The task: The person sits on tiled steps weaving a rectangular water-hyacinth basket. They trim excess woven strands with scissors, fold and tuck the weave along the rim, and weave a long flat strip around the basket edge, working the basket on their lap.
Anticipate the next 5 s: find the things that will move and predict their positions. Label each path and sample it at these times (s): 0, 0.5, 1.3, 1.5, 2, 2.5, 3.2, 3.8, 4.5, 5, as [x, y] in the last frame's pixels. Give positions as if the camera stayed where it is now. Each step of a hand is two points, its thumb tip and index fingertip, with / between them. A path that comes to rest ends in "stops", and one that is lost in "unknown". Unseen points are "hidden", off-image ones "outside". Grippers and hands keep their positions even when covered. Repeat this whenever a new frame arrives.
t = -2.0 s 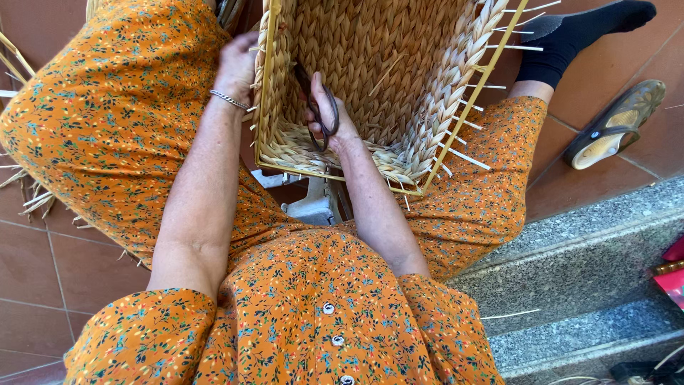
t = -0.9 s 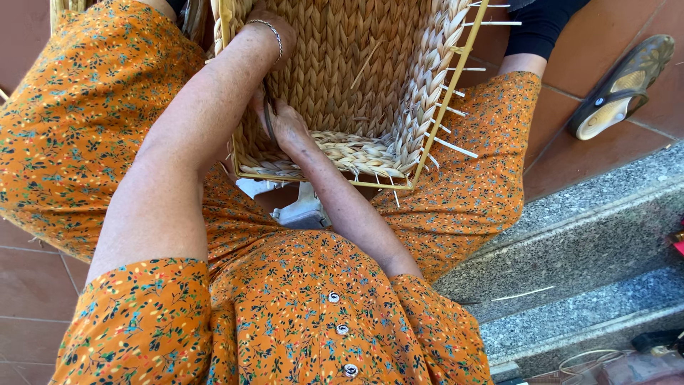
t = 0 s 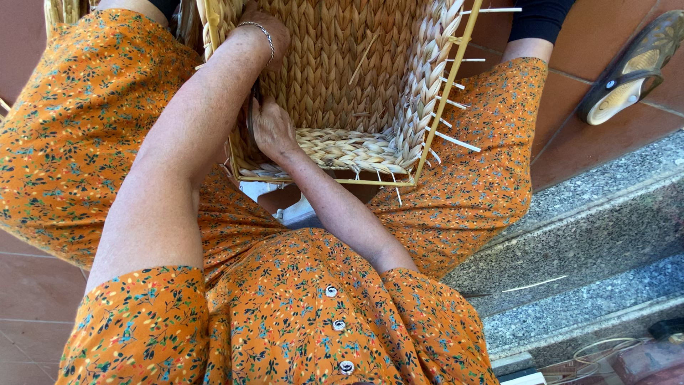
dark metal scissors: [252, 109] [257, 112] [314, 111] [336, 114] [294, 118] [271, 111] [262, 108] [257, 113] [348, 87] [277, 59]
left hand: [264, 62]/[266, 56] [264, 59]/[265, 54] [280, 48]/[277, 36] [275, 66]/[276, 55] [271, 62]/[268, 53] [274, 59]/[276, 50] stops
right hand: [250, 91]/[259, 103] [244, 85]/[258, 99] [304, 86]/[299, 92] [339, 86]/[327, 111] [284, 113]/[291, 117] [259, 101]/[274, 113] [246, 90]/[260, 110] [247, 92]/[256, 111] [350, 64]/[333, 72] [269, 56]/[273, 39]

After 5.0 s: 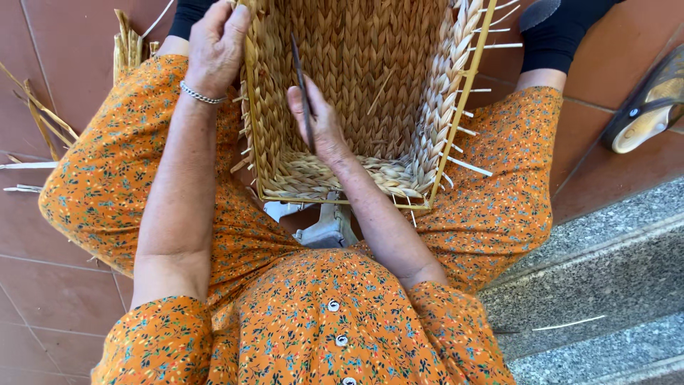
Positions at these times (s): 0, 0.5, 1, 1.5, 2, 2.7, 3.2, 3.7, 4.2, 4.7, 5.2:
rectangular woven water-hyacinth basket: [358, 83] [365, 84] [371, 86] [375, 86] [362, 80] [363, 78] [360, 72] [359, 74] [359, 65] [359, 65] [361, 58]
dark metal scissors: [303, 94] [278, 83] [282, 84] [324, 101] [283, 129] [288, 122] [284, 128] [273, 125] [296, 127] [386, 117] [469, 101]
left hand: [245, 7]/[246, 10] [263, 42]/[265, 22] [272, 44]/[272, 25] [276, 43]/[272, 12] [255, 59]/[256, 39] [257, 53]/[260, 46] [269, 62]/[275, 52] [267, 58]/[273, 50] [304, 30]/[303, 32] outside [278, 45]/[255, 6]
right hand: [296, 91]/[301, 76] [268, 88]/[291, 55] [268, 86]/[290, 52] [315, 96]/[321, 84] [271, 130]/[287, 101] [277, 129]/[291, 100] [273, 135]/[290, 105] [264, 127]/[281, 98] [291, 129]/[294, 114] [390, 108]/[378, 102] [461, 92]/[467, 76]

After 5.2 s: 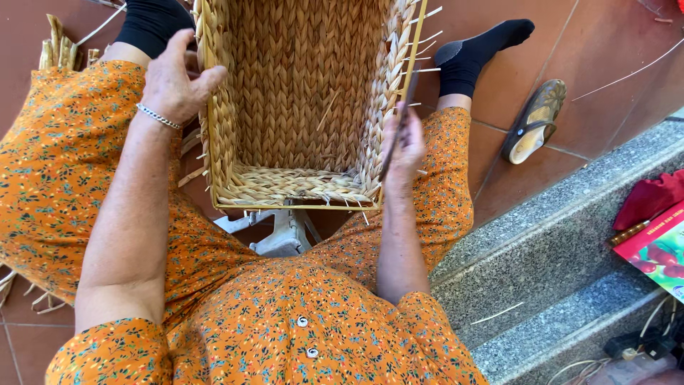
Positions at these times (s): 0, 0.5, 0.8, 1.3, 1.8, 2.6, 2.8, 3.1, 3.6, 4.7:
rectangular woven water-hyacinth basket: [303, 86] [294, 90] [286, 95] [286, 97] [290, 96] [288, 91] stops
dark metal scissors: [400, 126] [367, 119] [365, 110] [368, 114] [374, 119] [374, 103] [373, 104] [373, 103] [370, 104] [361, 105]
left hand: [221, 70]/[197, 32] [325, 54]/[327, 52] [378, 48]/[378, 42] [384, 58]/[380, 57] [390, 57]/[386, 51] [394, 36]/[386, 40] [394, 39]/[385, 44] [393, 40]/[386, 45] [389, 40]/[383, 46] [382, 44]/[375, 46]
right hand: [393, 118]/[397, 105] [382, 107]/[356, 107] [376, 103]/[355, 116] [378, 107]/[358, 126] [385, 112]/[361, 116] [385, 93]/[366, 110] [381, 95]/[364, 111] [383, 94]/[365, 109] [378, 93]/[363, 112] [368, 89]/[351, 110]

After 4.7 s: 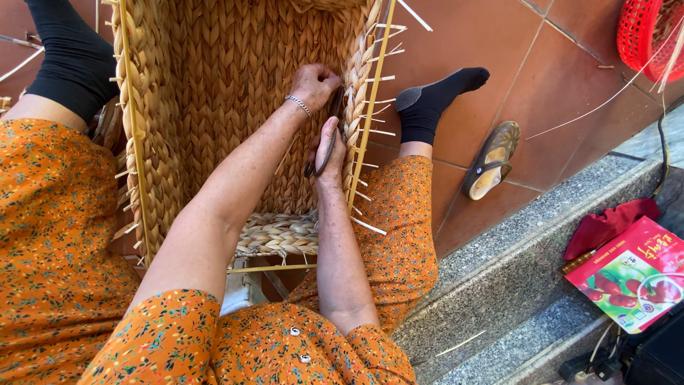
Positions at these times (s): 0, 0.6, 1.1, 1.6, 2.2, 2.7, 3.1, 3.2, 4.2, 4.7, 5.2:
rectangular woven water-hyacinth basket: [248, 118] [248, 117] [250, 116] [258, 111] [258, 111] [273, 96] [278, 89] [285, 85] [244, 84] [225, 88] [214, 91]
dark metal scissors: [329, 130] [329, 129] [328, 128] [329, 126] [380, 91] outside outside outside [382, 186] [362, 165] [390, 148]
left hand: [349, 73]/[342, 73] [344, 75]/[338, 75] [344, 73]/[338, 74] [324, 64]/[325, 64] [281, 137]/[282, 123] [240, 241]/[243, 236] [200, 206]/[206, 205] [188, 187]/[193, 184] outside [357, 81]/[357, 80] [369, 72]/[367, 72]
right hand: [336, 115]/[319, 135] [331, 111]/[318, 128] [329, 110]/[319, 118] [329, 109]/[318, 122] [357, 75]/[385, 52] outside outside outside [368, 184]/[383, 167] [380, 160]/[355, 145] [383, 151]/[380, 131]

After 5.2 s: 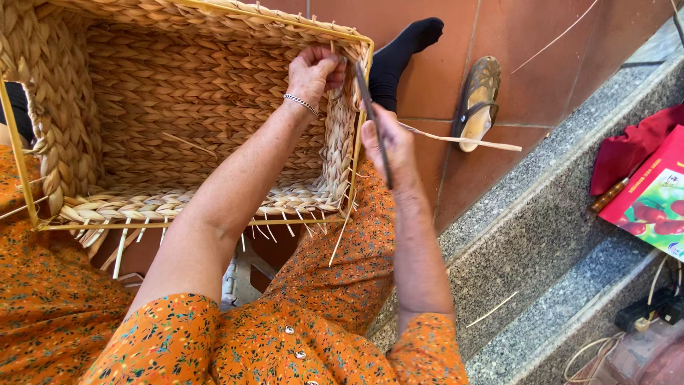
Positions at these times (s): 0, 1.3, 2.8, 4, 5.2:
dark metal scissors: [373, 120] [385, 53] [381, 48] [345, 121] [345, 119]
left hand: [338, 50]/[337, 51] [344, 60]/[344, 61] [344, 64]/[342, 66] [350, 57]/[348, 62] [349, 63]/[352, 66]
right hand: [364, 124]/[361, 106] [357, 67]/[393, 69] [350, 62]/[394, 62] [347, 108]/[333, 123] [346, 102]/[336, 107]

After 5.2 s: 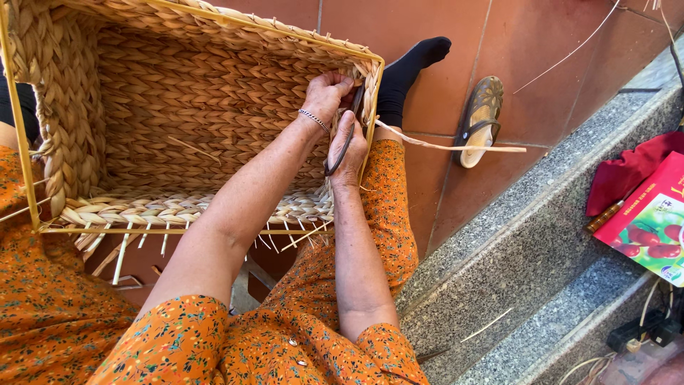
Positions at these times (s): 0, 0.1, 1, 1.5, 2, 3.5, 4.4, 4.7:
rectangular woven water-hyacinth basket: [197, 118] [198, 118] [196, 115] [197, 115] [200, 118] [211, 124] [219, 138] [224, 140]
dark metal scissors: [347, 128] [347, 128] [347, 127] [329, 158] [332, 161] [400, 176] [371, 163] [362, 171]
left hand: [354, 74]/[357, 77] [355, 73]/[357, 76] [352, 75]/[355, 77] [309, 87]/[312, 81] [346, 105]/[343, 104] [275, 110]/[270, 118] [346, 175]/[333, 170] [341, 173]/[332, 170]
right hand: [349, 112]/[339, 116] [347, 112]/[341, 114] [350, 108]/[338, 120] [342, 141]/[324, 140] [341, 144]/[323, 155] [397, 184]/[382, 154] [372, 165]/[375, 157] [361, 176]/[365, 172]

